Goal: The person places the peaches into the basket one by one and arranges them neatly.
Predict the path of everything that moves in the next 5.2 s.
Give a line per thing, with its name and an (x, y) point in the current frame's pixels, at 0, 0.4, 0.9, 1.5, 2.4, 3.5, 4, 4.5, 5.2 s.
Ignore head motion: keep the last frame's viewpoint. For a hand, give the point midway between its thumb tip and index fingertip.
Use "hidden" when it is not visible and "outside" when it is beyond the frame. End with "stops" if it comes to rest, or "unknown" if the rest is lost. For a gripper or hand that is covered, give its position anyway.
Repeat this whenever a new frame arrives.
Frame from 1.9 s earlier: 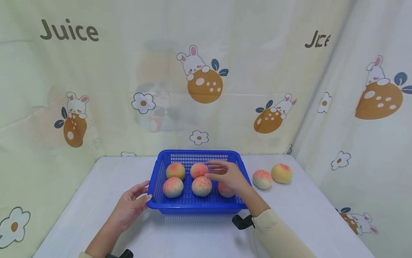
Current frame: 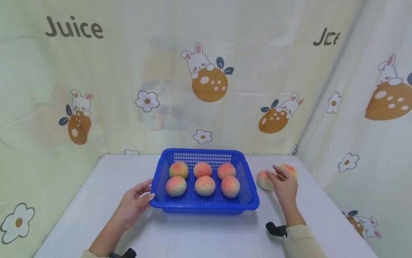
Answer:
pink speckled peach: (265, 180) (265, 180) (266, 180) (266, 179) (266, 180) (268, 183) (270, 180) (266, 176) (248, 177)
right hand: (275, 166) (273, 168) (270, 170) (270, 172) (269, 173) (272, 175) (274, 172) (271, 168) (252, 169)

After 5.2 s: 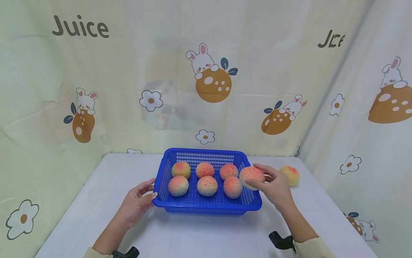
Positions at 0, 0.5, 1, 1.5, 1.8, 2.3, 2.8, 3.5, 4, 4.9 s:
pink speckled peach: (251, 178) (234, 181) (221, 181) (208, 184) (202, 185) (197, 189) (194, 192) (193, 194) stops
right hand: (255, 170) (238, 172) (225, 174) (212, 177) (207, 178) (201, 182) (198, 186) (197, 188) (199, 191) (225, 181)

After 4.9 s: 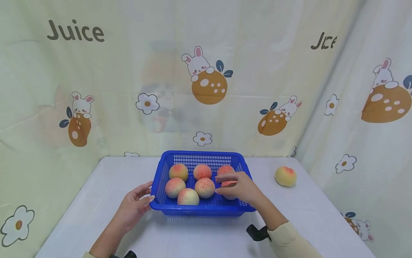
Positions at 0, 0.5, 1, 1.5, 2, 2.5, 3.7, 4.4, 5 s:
right hand: (222, 182) (241, 178) (265, 169) (283, 163) (294, 160) (291, 165) (290, 168) (288, 168) (283, 166)

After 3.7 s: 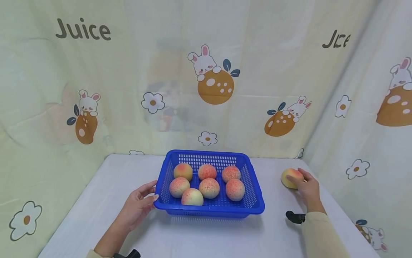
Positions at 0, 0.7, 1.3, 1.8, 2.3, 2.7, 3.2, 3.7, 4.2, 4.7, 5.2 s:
yellow peach with red blush: (292, 178) (290, 178) (285, 178) (283, 177) (278, 178) (275, 178) (273, 179) (269, 181) (270, 182) (266, 183) (258, 184)
right hand: (297, 170) (295, 170) (290, 168) (288, 168) (284, 167) (282, 168) (281, 168) (278, 170) (279, 171) (275, 172) (267, 174)

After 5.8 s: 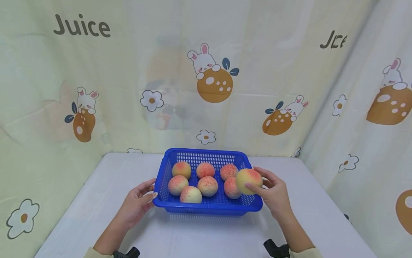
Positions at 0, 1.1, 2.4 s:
yellow peach with red blush: (249, 181) (233, 186) (224, 194)
right hand: (256, 173) (238, 177) (226, 186)

